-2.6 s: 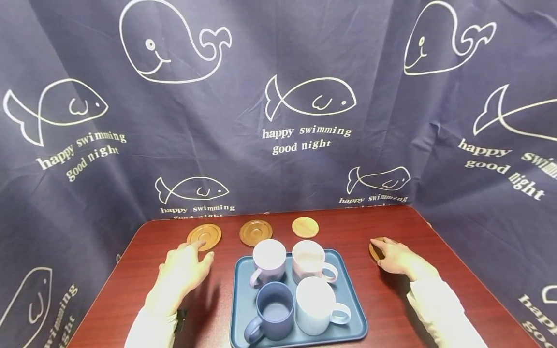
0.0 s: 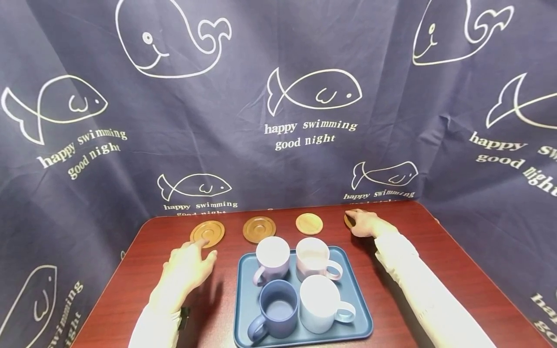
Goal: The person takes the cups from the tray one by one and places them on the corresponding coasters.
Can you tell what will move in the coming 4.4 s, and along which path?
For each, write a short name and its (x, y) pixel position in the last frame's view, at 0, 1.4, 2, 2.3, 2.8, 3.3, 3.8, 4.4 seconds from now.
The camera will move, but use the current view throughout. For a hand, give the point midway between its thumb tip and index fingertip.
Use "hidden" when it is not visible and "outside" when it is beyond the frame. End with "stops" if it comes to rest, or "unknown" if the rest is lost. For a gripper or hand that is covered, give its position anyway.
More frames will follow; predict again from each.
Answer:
left hand: (217, 246) (215, 246) (216, 245) (216, 245) (217, 246) (234, 256) (257, 273) (266, 279)
right hand: (356, 222) (357, 210) (355, 224) (354, 242) (353, 266) (352, 277) (352, 284) (352, 286)

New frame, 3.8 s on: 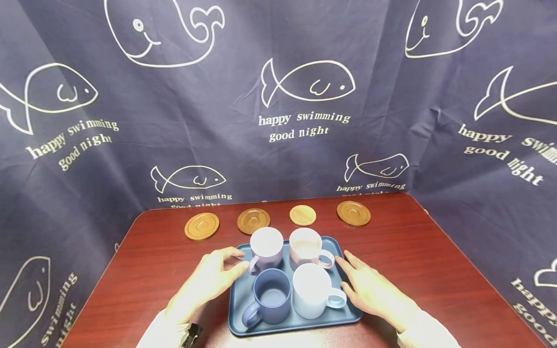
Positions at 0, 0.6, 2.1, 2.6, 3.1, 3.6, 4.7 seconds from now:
lavender mug: (266, 249) (266, 249) (267, 247) (267, 248) (266, 247) (264, 246) (220, 202)
left hand: (252, 263) (261, 268) (264, 269) (260, 267) (256, 267) (253, 262) (215, 220)

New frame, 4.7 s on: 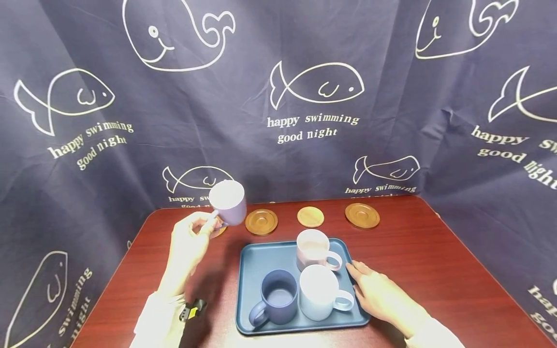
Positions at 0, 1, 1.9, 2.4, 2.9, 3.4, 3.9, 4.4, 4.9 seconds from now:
lavender mug: (229, 202) (201, 197) (203, 211) (204, 213) stops
left hand: (224, 220) (202, 212) (204, 223) (206, 224) (207, 223) (207, 222) (208, 222) (206, 223) (182, 213)

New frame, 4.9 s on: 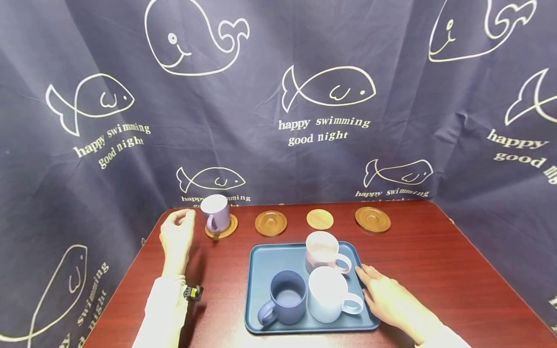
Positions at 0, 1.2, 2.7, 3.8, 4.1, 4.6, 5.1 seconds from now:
dark blue mug: (288, 297) (288, 297) (288, 295) (288, 294) (283, 280) (272, 233) (268, 201)
left hand: (194, 212) (235, 243) (274, 320) (274, 319) (272, 303) (269, 255) (272, 220)

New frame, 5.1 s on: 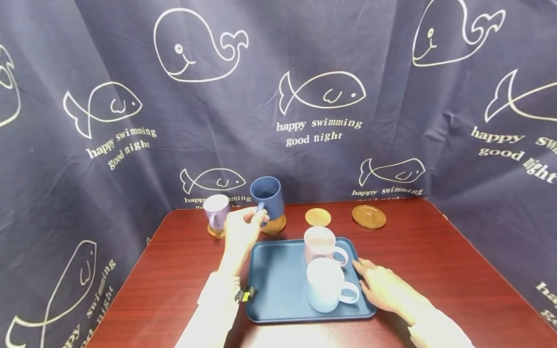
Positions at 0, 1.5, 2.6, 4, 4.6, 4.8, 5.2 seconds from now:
dark blue mug: (267, 198) (266, 209) stops
left hand: (271, 214) (275, 218) (277, 219) (263, 216) (261, 222) (263, 236) (263, 260)

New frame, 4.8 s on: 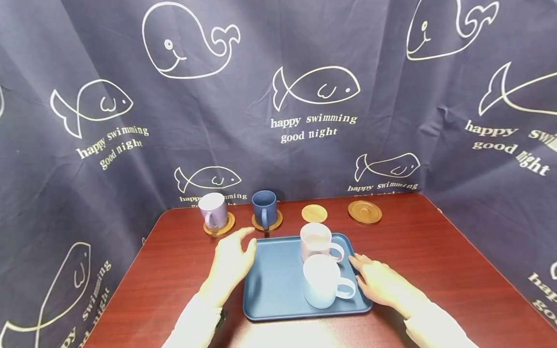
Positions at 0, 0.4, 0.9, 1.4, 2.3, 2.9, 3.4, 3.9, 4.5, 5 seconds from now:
left hand: (259, 234) (259, 259) (260, 277) stops

